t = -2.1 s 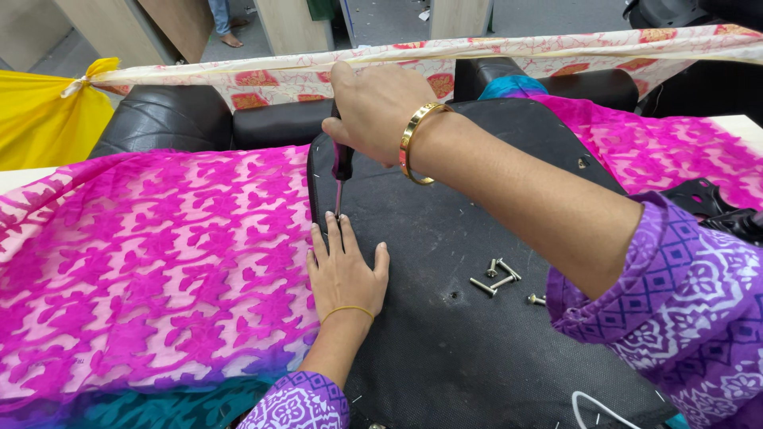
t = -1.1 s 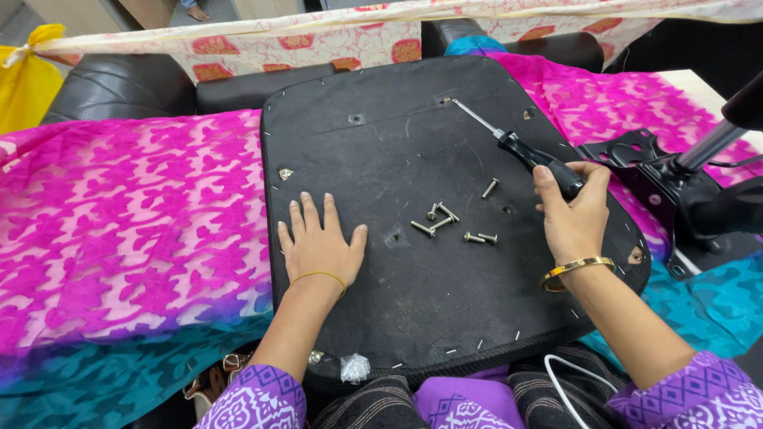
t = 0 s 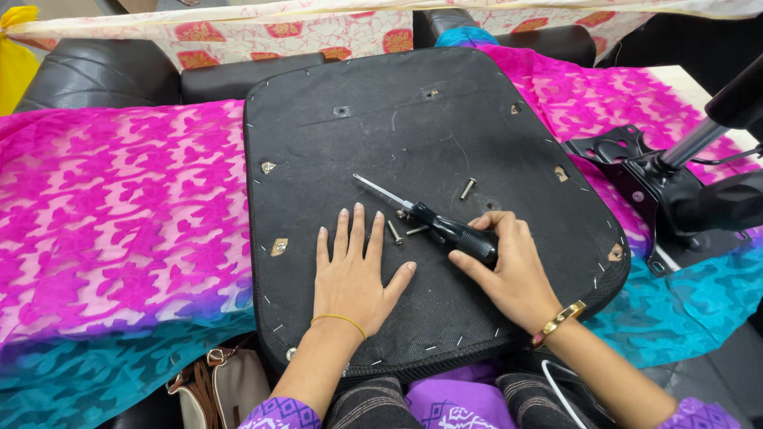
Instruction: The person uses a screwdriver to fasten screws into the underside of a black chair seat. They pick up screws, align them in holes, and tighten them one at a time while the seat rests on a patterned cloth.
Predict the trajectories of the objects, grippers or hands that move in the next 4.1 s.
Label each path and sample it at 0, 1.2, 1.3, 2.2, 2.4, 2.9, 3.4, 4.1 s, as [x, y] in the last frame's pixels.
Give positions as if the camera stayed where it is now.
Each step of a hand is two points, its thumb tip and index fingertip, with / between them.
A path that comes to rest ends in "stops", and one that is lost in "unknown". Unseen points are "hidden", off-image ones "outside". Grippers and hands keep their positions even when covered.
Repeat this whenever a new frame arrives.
black-handled screwdriver: [435, 223] [425, 233] [425, 233] [425, 233] [425, 233] [337, 253] [470, 196] [459, 208]
black chair seat: [423, 205] [432, 208] [437, 210] [396, 231] [388, 234] [396, 240] stops
left hand: [411, 264]/[374, 212] [300, 279]/[251, 300] [303, 280]/[262, 303] [207, 272]/[136, 273] [227, 269]/[169, 242] [340, 289]/[313, 256] [407, 314]/[358, 265] [388, 277]/[370, 273]
right hand: [455, 257]/[479, 226] [583, 209]/[616, 212] [588, 206]/[602, 229] [552, 285]/[562, 308] [542, 291]/[592, 278] [380, 299]/[361, 263] [505, 227]/[502, 202] [481, 256]/[482, 224]

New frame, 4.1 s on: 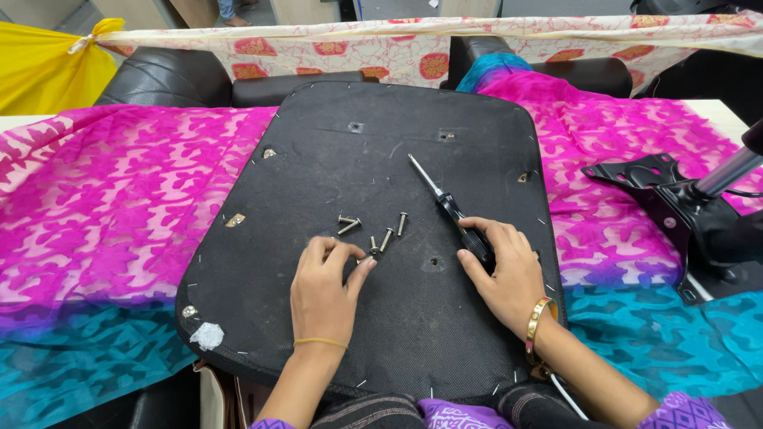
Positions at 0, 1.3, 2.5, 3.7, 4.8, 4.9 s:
black-handled screwdriver: [458, 217] [453, 220] [464, 224] [668, 262] [734, 303] [743, 323]
silver screw: hidden hidden hidden [488, 294] [558, 383] [553, 379]
silver screw: [374, 248] [374, 248] [437, 255] [521, 278] stops
silver screw: [361, 294] [361, 294] [424, 259] hidden [439, 292] [439, 292]
left hand: [371, 263]/[356, 258] [336, 212]/[337, 209] [435, 281]/[439, 264] [489, 301]/[489, 288] [559, 387]/[561, 376] [551, 386]/[549, 376]
right hand: [462, 254]/[466, 225] [460, 259]/[463, 228] [493, 244]/[500, 223] [758, 249]/outside outside outside

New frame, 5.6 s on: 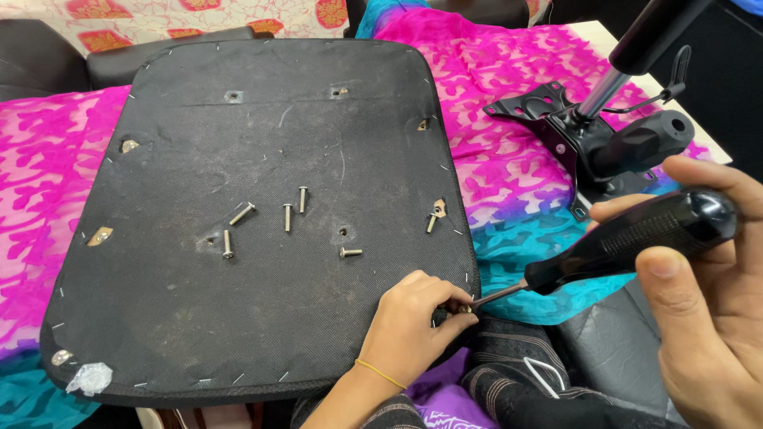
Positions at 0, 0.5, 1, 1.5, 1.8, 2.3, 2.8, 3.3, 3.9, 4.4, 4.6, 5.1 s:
black-handled screwdriver: [602, 253] [598, 250] [592, 258] [583, 261] [595, 261] [585, 268] [586, 275] [595, 272] [584, 274] [576, 260] [591, 266] [557, 254]
left hand: [475, 320]/[466, 303] [470, 326]/[472, 304] [473, 323]/[474, 304] [466, 323]/[473, 290] [464, 321]/[472, 296] [459, 318]/[474, 304] [475, 325]/[472, 305] [471, 325]/[473, 305] [472, 324]/[474, 303] [477, 321]/[474, 303] stops
right hand: [643, 242]/[675, 169] [638, 241]/[672, 168] [622, 255]/[668, 170] [610, 266]/[661, 174] [622, 270]/[672, 175] [617, 276]/[664, 189] [601, 287]/[675, 227] [633, 279]/[711, 223] [600, 282]/[680, 224] [579, 264]/[657, 216] [609, 264]/[682, 220] [623, 260]/[644, 198]

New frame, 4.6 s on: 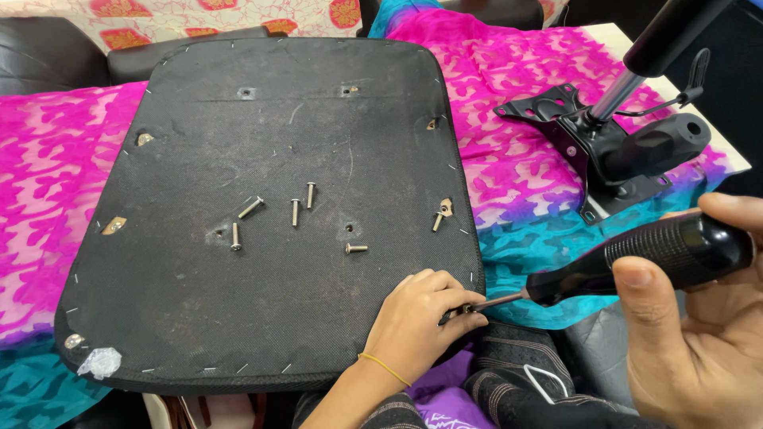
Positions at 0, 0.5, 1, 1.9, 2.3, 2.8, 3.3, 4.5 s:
black-handled screwdriver: [602, 269] [567, 256] [565, 263] [541, 249] [525, 253] [525, 252] [557, 249] [543, 240]
right hand: [620, 268]/[697, 225] [635, 263]/[658, 201] [592, 264]/[628, 188] [593, 215]/[579, 185] [478, 239]/[508, 202] [505, 230]/[539, 198] [526, 224]/[585, 182] [510, 206]/[540, 175]

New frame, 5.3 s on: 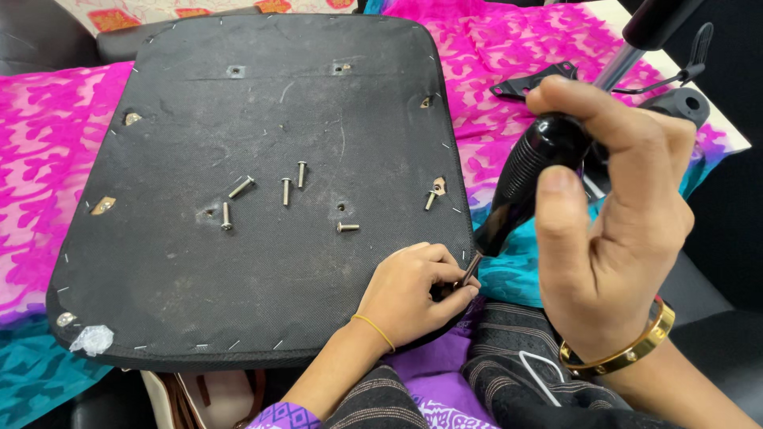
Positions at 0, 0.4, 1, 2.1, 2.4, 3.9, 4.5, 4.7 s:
black-handled screwdriver: [517, 194] [532, 209] [519, 203] [513, 184] [500, 195] [545, 220] [431, 242] [442, 213]
right hand: [522, 160]/[553, 127] [591, 180]/[576, 123] [565, 183]/[542, 148] [552, 159]/[541, 110] [517, 179]/[523, 131] [515, 182]/[544, 159] [548, 277]/[506, 192] [491, 241]/[495, 138]

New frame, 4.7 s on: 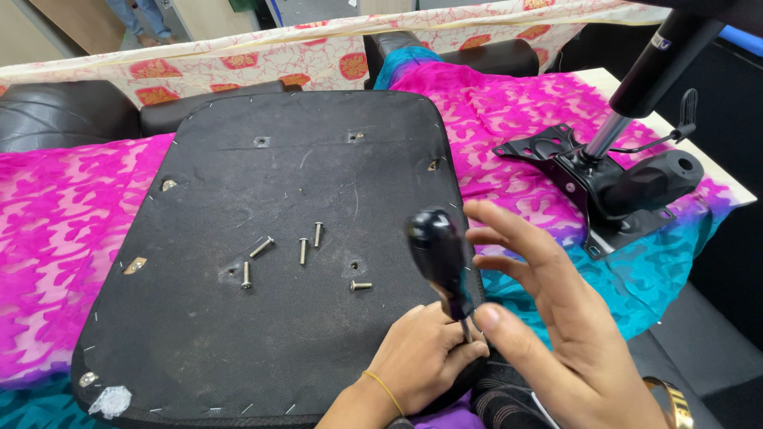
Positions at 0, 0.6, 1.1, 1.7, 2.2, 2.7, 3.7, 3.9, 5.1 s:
black-handled screwdriver: [447, 272] [493, 270] [530, 270] [537, 278] [525, 265] [535, 263] [511, 251] [524, 260] [527, 276]
left hand: [485, 350]/[469, 351] [491, 355]/[476, 353] [489, 356]/[483, 338] [488, 362]/[484, 323] [485, 353]/[490, 329] [484, 354]/[486, 335] [486, 346]/[489, 337] [487, 347]/[487, 337] [482, 353]/[488, 320]
right hand: [490, 308]/[486, 213] [498, 275]/[513, 211] [555, 255]/[578, 208] [544, 253]/[585, 204] [544, 263]/[560, 202] [591, 248]/[576, 192] [581, 235]/[553, 208] [574, 231]/[562, 194] [549, 268]/[566, 209]

